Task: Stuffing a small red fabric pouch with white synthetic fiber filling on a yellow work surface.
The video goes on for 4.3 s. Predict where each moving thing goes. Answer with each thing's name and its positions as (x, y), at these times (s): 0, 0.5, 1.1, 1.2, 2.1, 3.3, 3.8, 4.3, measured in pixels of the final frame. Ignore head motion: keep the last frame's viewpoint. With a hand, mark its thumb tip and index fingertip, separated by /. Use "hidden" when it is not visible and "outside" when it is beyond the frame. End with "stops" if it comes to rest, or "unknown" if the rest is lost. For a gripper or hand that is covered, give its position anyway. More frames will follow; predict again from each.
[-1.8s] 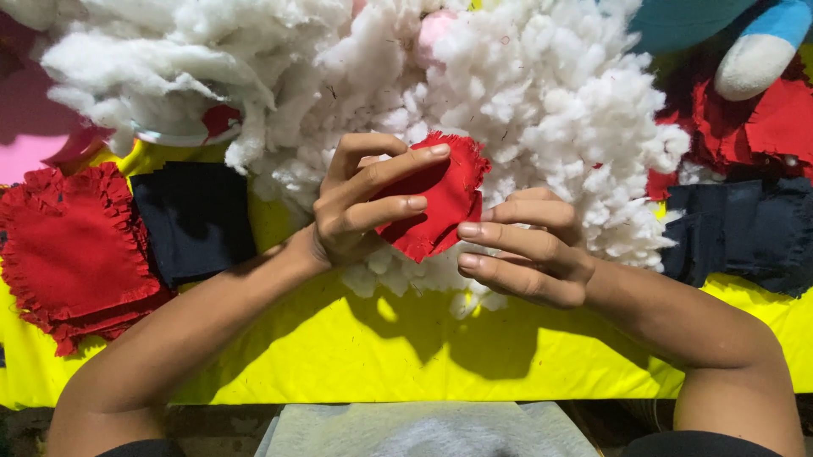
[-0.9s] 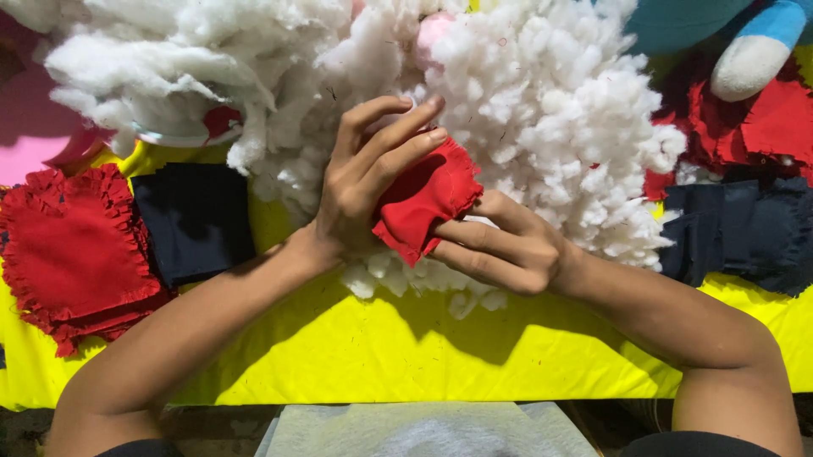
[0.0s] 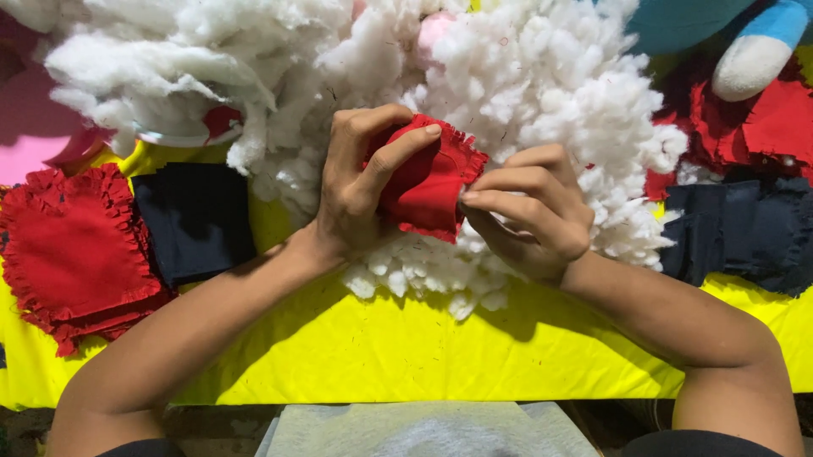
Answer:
left hand: (453, 192)/(429, 126) (451, 227)/(435, 130) (431, 222)/(431, 130) (437, 210)/(430, 127) (450, 226)/(421, 118) (451, 208)/(419, 109) (443, 204)/(414, 100) (446, 212)/(419, 113)
right hand: (463, 196)/(469, 194) (458, 189)/(461, 184) (451, 220)/(447, 206) (451, 213)/(449, 202) (453, 225)/(480, 218) (434, 228)/(468, 178) (423, 220)/(434, 219) (430, 222)/(445, 229)

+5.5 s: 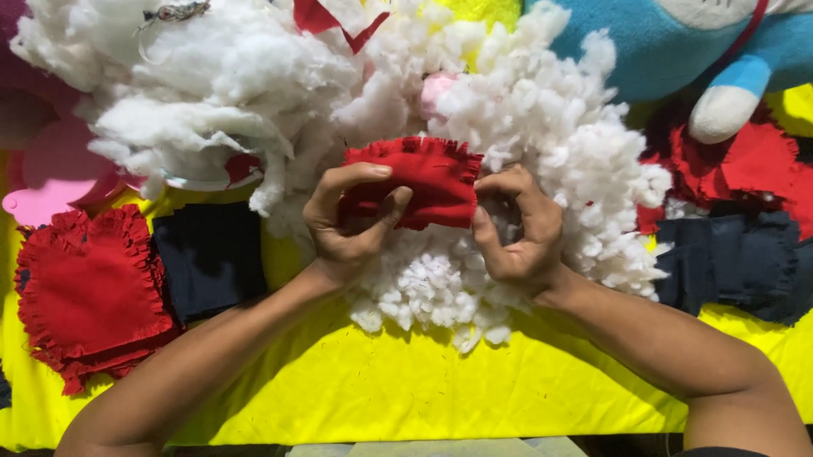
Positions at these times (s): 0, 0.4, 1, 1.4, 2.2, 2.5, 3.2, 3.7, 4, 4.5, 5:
red fabric pouch with frayed edges: (414, 184) (411, 183) (393, 155) (406, 164) (405, 186) (404, 191) (402, 192) (404, 192) (404, 193) (415, 208) (418, 211)
small tuft of white fiber filling: hidden hidden (465, 216) (453, 218) (488, 198) (467, 201) (473, 215) (487, 210) (479, 208) hidden hidden
left hand: (405, 194)/(377, 172) (421, 203)/(400, 163) (423, 227)/(346, 125) (429, 210)/(377, 135) (407, 207)/(382, 157) (413, 209)/(386, 157) (421, 215)/(385, 156) (420, 216)/(383, 157) (420, 220)/(386, 159) (433, 236)/(405, 181) (425, 226)/(408, 178)
right hand: (478, 209)/(476, 190) (465, 206)/(471, 190) (474, 233)/(473, 219) (477, 224)/(472, 214) (503, 208)/(516, 200) (472, 200)/(479, 198) (487, 216)/(468, 208) (475, 217)/(504, 212) (476, 207)/(486, 207) (460, 224)/(469, 224) (460, 251)/(453, 251)

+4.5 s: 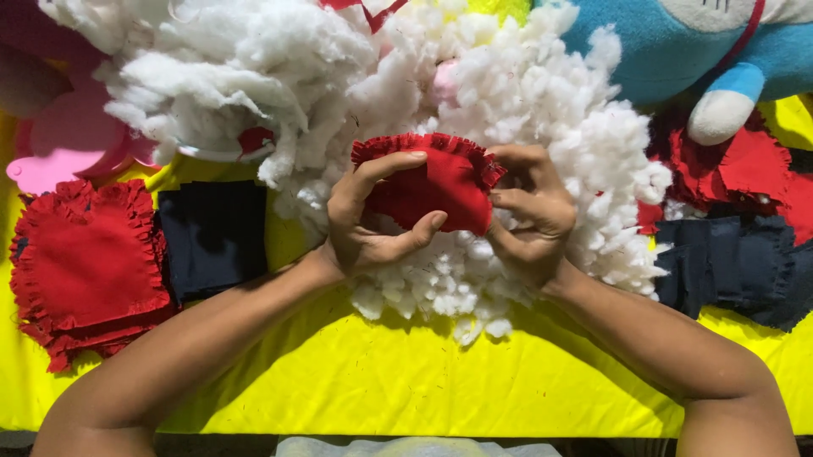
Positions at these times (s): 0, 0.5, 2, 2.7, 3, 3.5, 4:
left hand: (441, 212)/(417, 152) (434, 200)/(421, 149) (426, 192)/(419, 148) (409, 175)/(401, 128) (410, 177)/(400, 131) (425, 188)/(413, 140) (434, 199)/(419, 143)
right hand: (468, 201)/(476, 204) (466, 230)/(459, 233) (441, 236)/(458, 232) (477, 235)/(453, 217) (468, 206)/(472, 194) (462, 215)/(471, 210) (481, 194)/(496, 193)

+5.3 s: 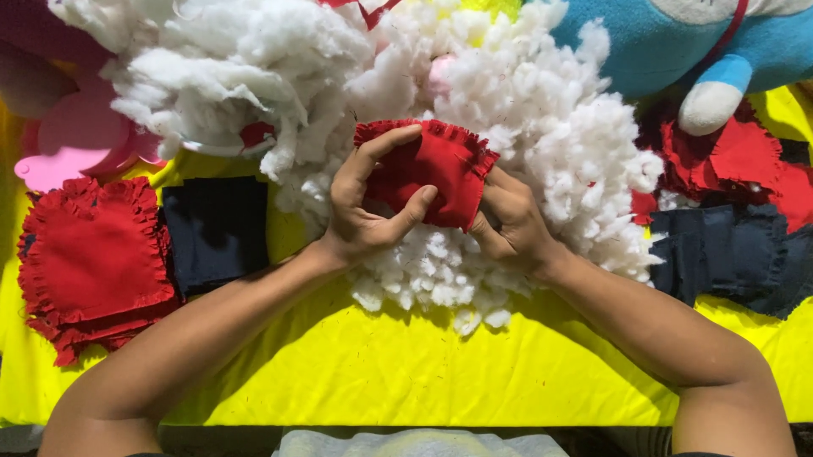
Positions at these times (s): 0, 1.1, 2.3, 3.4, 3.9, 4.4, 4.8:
red fabric pouch with frayed edges: (424, 173) (421, 170) (419, 164) (423, 177) (396, 146) (400, 145) (408, 166)
left hand: (433, 186)/(412, 124) (432, 181)/(408, 120) (423, 174)/(400, 115) (436, 193)/(436, 154) (381, 152)/(400, 135) (433, 180)/(407, 128) (434, 185)/(419, 150)
right hand: (460, 206)/(453, 205) (518, 225)/(435, 179) (524, 213)/(449, 169) (512, 223)/(439, 161) (430, 213)/(449, 191) (512, 186)/(499, 166) (472, 181)/(490, 165)

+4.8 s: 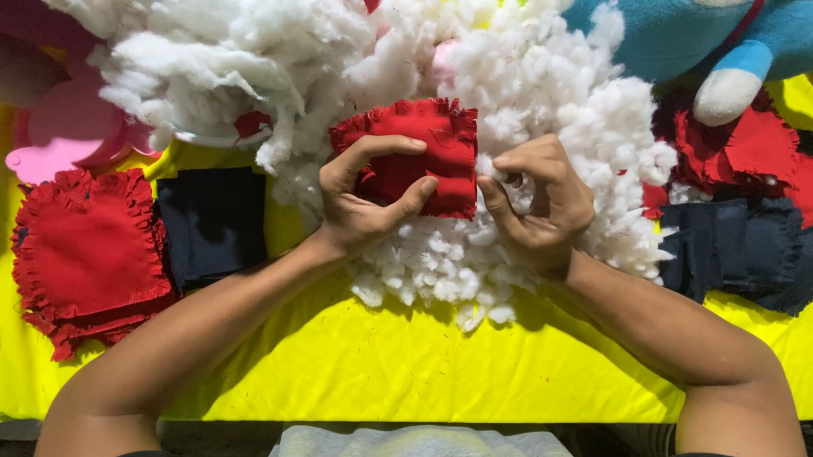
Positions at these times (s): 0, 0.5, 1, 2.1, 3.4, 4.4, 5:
left hand: (437, 177)/(422, 140) (439, 180)/(424, 144) (437, 177)/(419, 143) (429, 171)/(409, 137) (431, 170)/(414, 141) (446, 188)/(438, 166) (442, 183)/(439, 155)
right hand: (477, 173)/(496, 157) (469, 173)/(483, 165) (471, 180)/(469, 159) (475, 183)/(460, 176) (457, 195)/(473, 164) (476, 187)/(469, 181) (493, 178)/(488, 191)

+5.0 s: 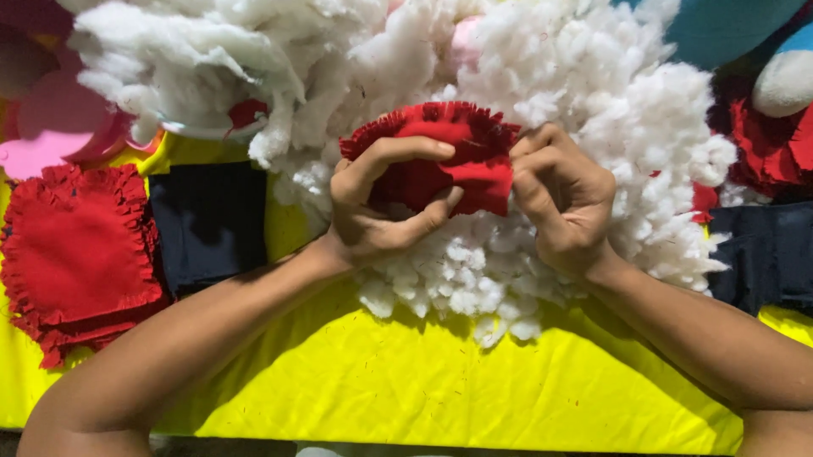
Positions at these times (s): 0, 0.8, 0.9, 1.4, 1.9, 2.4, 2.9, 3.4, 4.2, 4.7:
red fabric pouch with frayed edges: (434, 159) (435, 161) (436, 165) (435, 165) (437, 161) (438, 166) (438, 172) (445, 187) (444, 191) (441, 184)
left hand: (460, 180)/(456, 146) (456, 180)/(454, 145) (454, 179)/(454, 146) (447, 172)/(452, 138) (453, 177)/(454, 137) (456, 182)/(447, 120) (458, 184)/(469, 153) (468, 199)/(478, 180) (461, 198)/(474, 190) (454, 188)/(465, 180)
right hand: (519, 174)/(512, 190) (461, 222)/(465, 190) (457, 225)/(460, 206) (457, 222)/(461, 201) (476, 224)/(462, 184) (479, 228)/(474, 179) (479, 225)/(472, 194) (466, 234)/(456, 212) (458, 235)/(448, 222) (471, 230)/(460, 215)

